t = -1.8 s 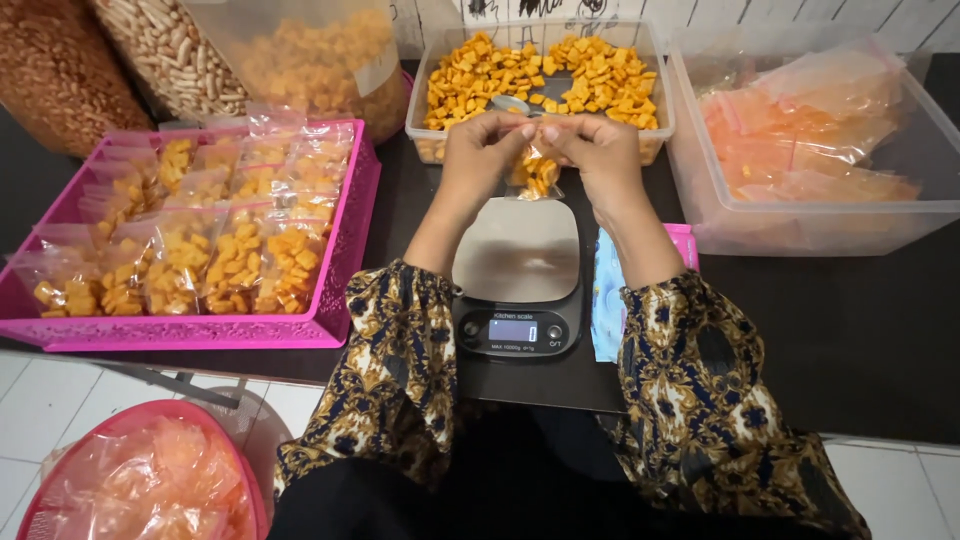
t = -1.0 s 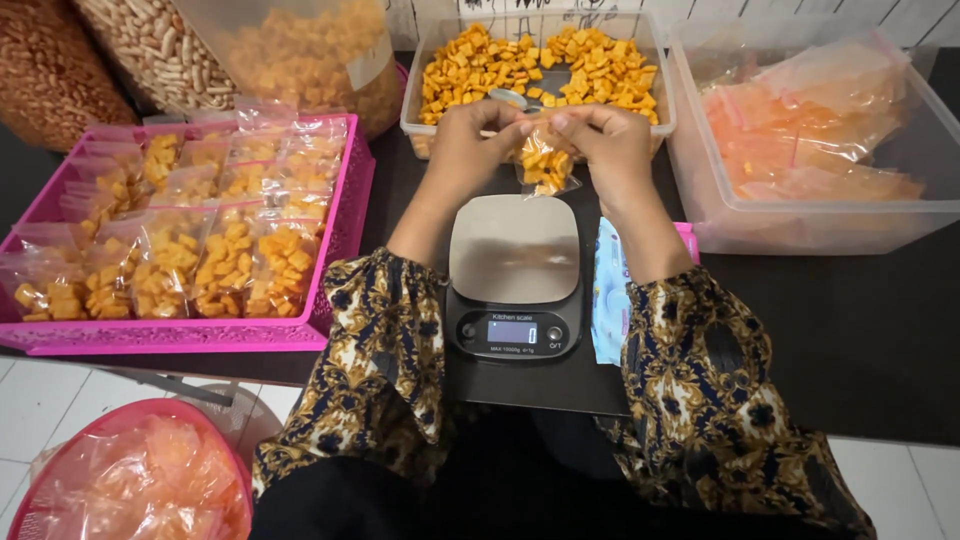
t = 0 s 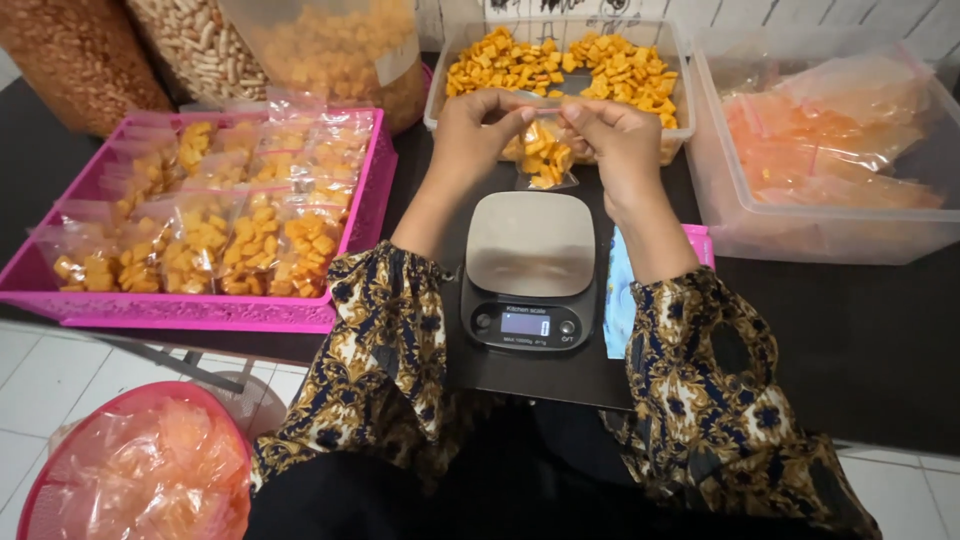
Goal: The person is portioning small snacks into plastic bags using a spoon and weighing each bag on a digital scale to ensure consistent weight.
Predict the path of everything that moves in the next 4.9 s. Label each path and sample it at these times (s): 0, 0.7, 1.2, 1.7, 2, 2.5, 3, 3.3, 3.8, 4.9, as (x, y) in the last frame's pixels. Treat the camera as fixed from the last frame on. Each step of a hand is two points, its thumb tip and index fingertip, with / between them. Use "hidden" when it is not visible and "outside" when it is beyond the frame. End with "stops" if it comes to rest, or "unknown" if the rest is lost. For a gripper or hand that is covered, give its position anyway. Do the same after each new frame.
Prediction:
small clear zip bag of orange crackers: (545, 148) (325, 117) (154, 156) (183, 151) (197, 143) (200, 128) hidden hidden hidden hidden
left hand: (533, 111)/(536, 112) (283, 79)/(290, 82) (103, 120)/(106, 135) (152, 134)/(147, 129) (169, 144)/(156, 131) (172, 113)/(163, 98) (265, 77)/(259, 60) (354, 70)/(359, 53) (560, 63)/(568, 48) (734, 155)/(752, 139)
right hand: (567, 106)/(563, 104) (354, 71)/(354, 73) (191, 130)/(183, 142) (201, 138)/(211, 141) (218, 148)/(228, 148) (232, 122)/(237, 121) (354, 95)/(354, 85) (446, 79)/(445, 80) (648, 73)/(643, 75) (835, 158)/(844, 146)

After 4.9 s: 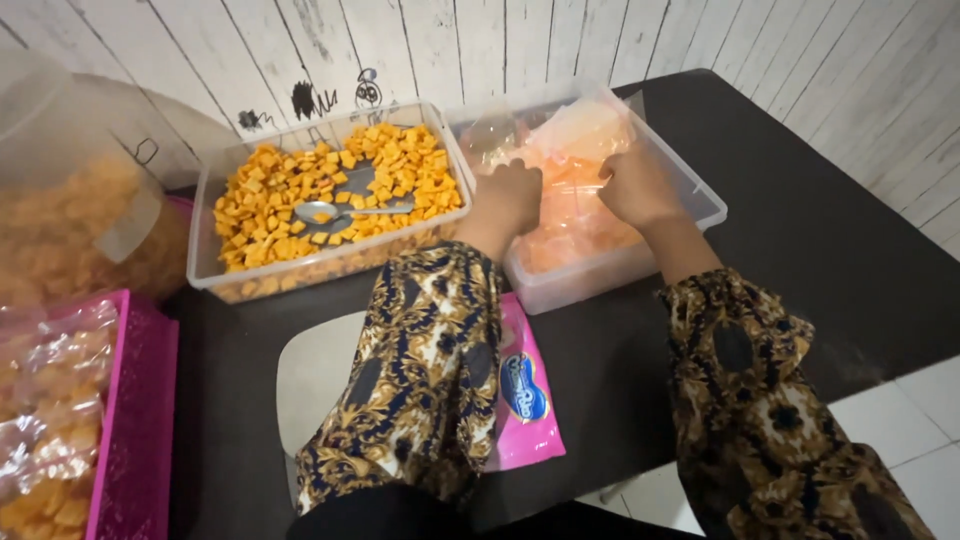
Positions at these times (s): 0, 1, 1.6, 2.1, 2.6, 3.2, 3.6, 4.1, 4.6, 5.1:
small clear zip bag: hidden (551, 167) (546, 145) (394, 177) (285, 214) (327, 182) (322, 183) (306, 186) (275, 187) (247, 197)
left hand: (524, 209)/(533, 190) (509, 156)/(515, 150) (500, 145)/(502, 146) (343, 169)/(348, 169) (220, 207)/(199, 174) (341, 199)/(333, 188) (310, 192)/(318, 191) (329, 214)/(287, 141) (306, 201)/(259, 159) (280, 199)/(223, 171)
right hand: (600, 189)/(603, 176) (598, 213)/(595, 195) (586, 146)/(580, 109) (440, 165)/(428, 148) (331, 200)/(333, 205) (312, 170)/(324, 174) (315, 184)/(326, 181) (316, 182)/(305, 169) (374, 202)/(385, 196) (375, 189)/(370, 187)

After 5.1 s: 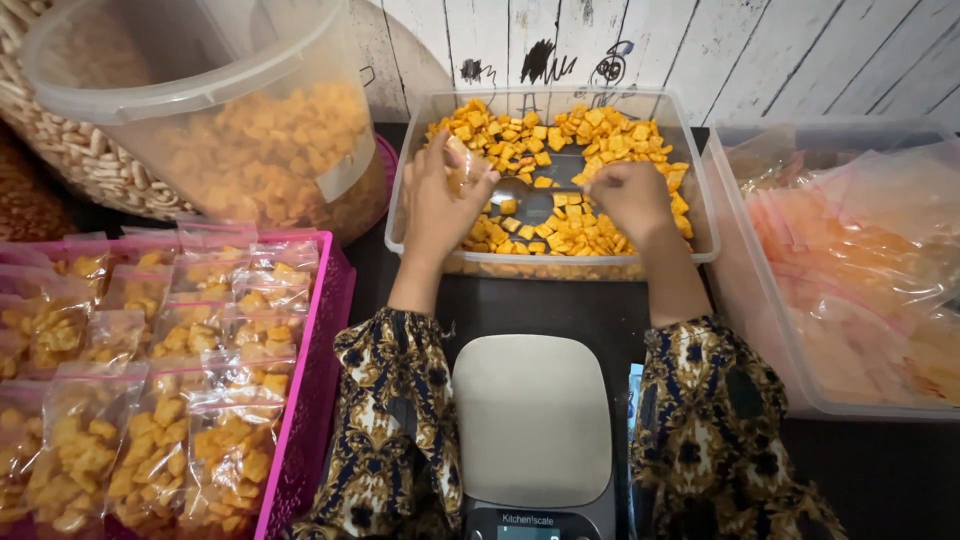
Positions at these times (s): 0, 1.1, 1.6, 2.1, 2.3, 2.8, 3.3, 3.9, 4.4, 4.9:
small clear zip bag: (465, 168) (471, 181) (488, 185) (474, 185) (470, 185) (460, 180) (459, 179) (468, 183) (452, 175) (444, 173)
metal spoon: (549, 191) (578, 151) (554, 155) (520, 170) (513, 170) (579, 167) (564, 213) (560, 148) (568, 137) (555, 206)
left hand: (500, 181)/(449, 132) (506, 207)/(470, 142) (506, 219)/(480, 149) (498, 204)/(471, 177) (501, 207)/(472, 173) (490, 187)/(456, 166) (495, 193)/(460, 164) (504, 196)/(471, 171) (492, 175)/(463, 165) (481, 169)/(445, 159)
right hand: (590, 191)/(584, 185) (637, 124)/(640, 134) (588, 123)/(583, 135) (542, 149)/(539, 154) (535, 150)/(531, 152) (645, 118)/(625, 141) (602, 163)/(601, 186) (619, 102)/(602, 120) (638, 92)/(620, 109) (598, 160)/(599, 178)

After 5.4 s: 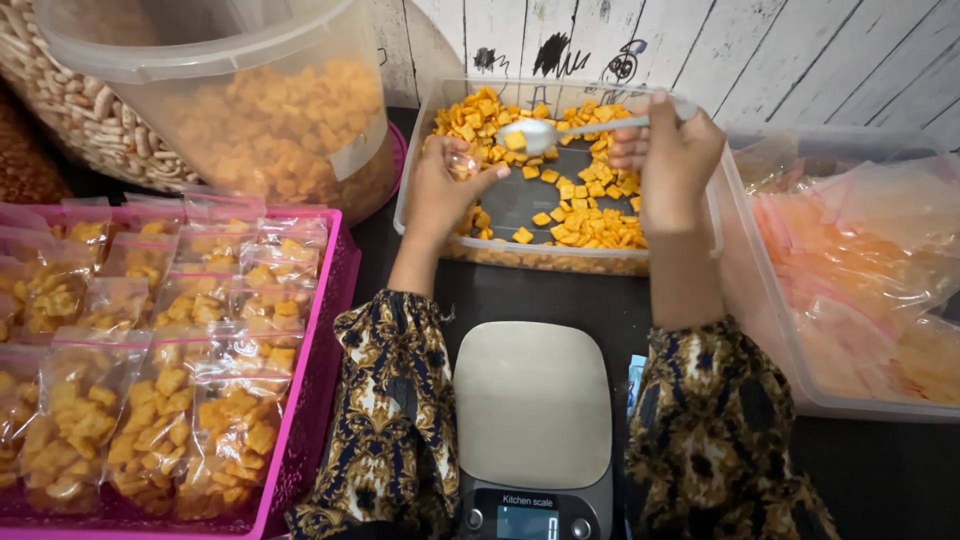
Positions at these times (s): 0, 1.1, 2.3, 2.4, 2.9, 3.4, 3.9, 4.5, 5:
small clear zip bag: (462, 162) (493, 176) (574, 227) (582, 242) (565, 301) (537, 340) (533, 364) (526, 350) (526, 350)
metal spoon: (585, 129) (557, 201) (557, 213) stops
left hand: (505, 177)/(464, 153) (485, 149)/(489, 136) (568, 186)/(547, 200) (573, 192)/(539, 214) (545, 264)/(544, 248) (515, 302)/(516, 286) (510, 314)/(511, 301) (388, 274)/(393, 272) (381, 275)/(389, 273)
right hand: (667, 93)/(646, 111) (592, 137)/(598, 136) (587, 179)/(585, 169) (595, 178)/(590, 181) (584, 254)/(586, 254) (556, 314)/(555, 306) (568, 321)/(569, 319) (624, 298)/(626, 304) (630, 314)/(626, 312)

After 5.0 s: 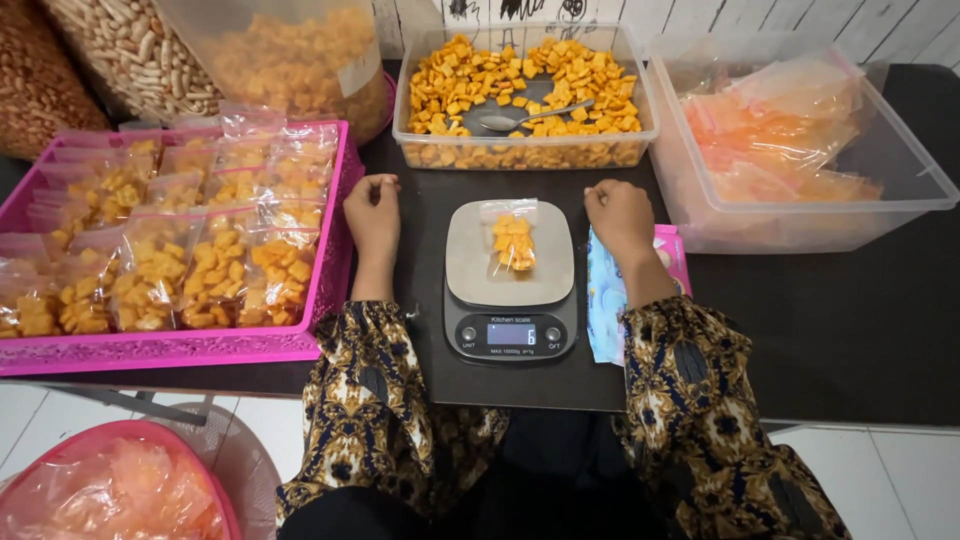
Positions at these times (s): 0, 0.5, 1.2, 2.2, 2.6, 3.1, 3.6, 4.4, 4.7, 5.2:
small clear zip bag: (511, 239) (511, 239) (517, 170) (552, 131) (509, 124) (287, 141) (108, 192) (137, 199) (139, 195) (210, 188)
left hand: (387, 180)/(394, 179) (396, 181)/(402, 181) (514, 149)/(510, 138) (525, 105)/(524, 97) (475, 96)/(473, 86) (244, 113)/(245, 120) (44, 186)/(40, 178) (146, 213)/(104, 190) (160, 230)/(96, 195) (156, 156)/(154, 149)
right hand: (593, 195)/(591, 198) (590, 178)/(596, 178) (528, 143)/(533, 128) (574, 96)/(575, 93) (521, 83)/(524, 82) (285, 97)/(292, 99) (135, 178)/(123, 170) (149, 212)/(152, 203) (164, 188)/(164, 186) (232, 161)/(254, 160)

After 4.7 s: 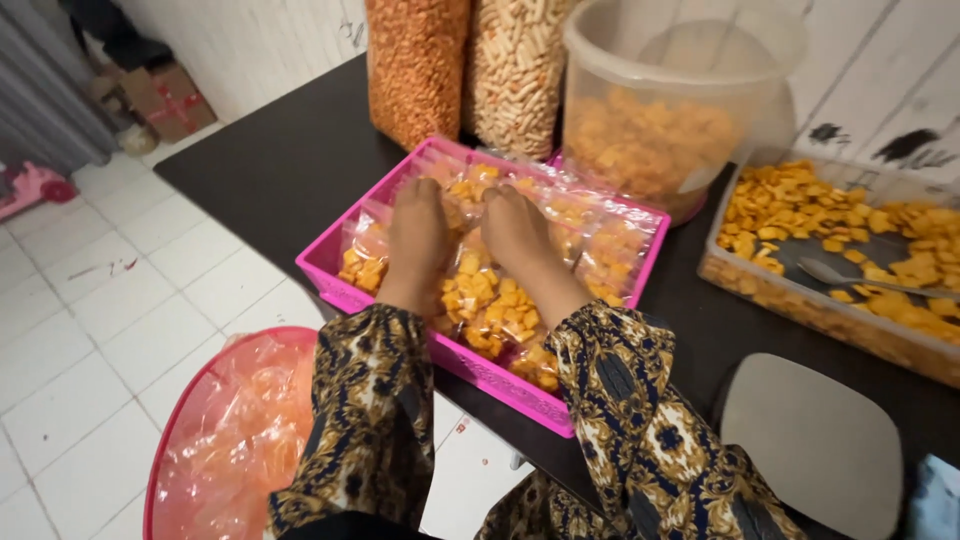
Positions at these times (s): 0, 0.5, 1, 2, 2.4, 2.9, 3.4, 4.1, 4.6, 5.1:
small clear zip bag: (463, 207) (532, 234) hidden hidden hidden hidden hidden hidden hidden hidden
left hand: (458, 236)/(437, 194) (514, 198)/(515, 191) (739, 238)/(740, 225) outside outside outside outside outside outside outside
right hand: (489, 212)/(485, 208) (563, 221)/(576, 224) (775, 252)/(800, 257) outside outside outside outside outside outside outside

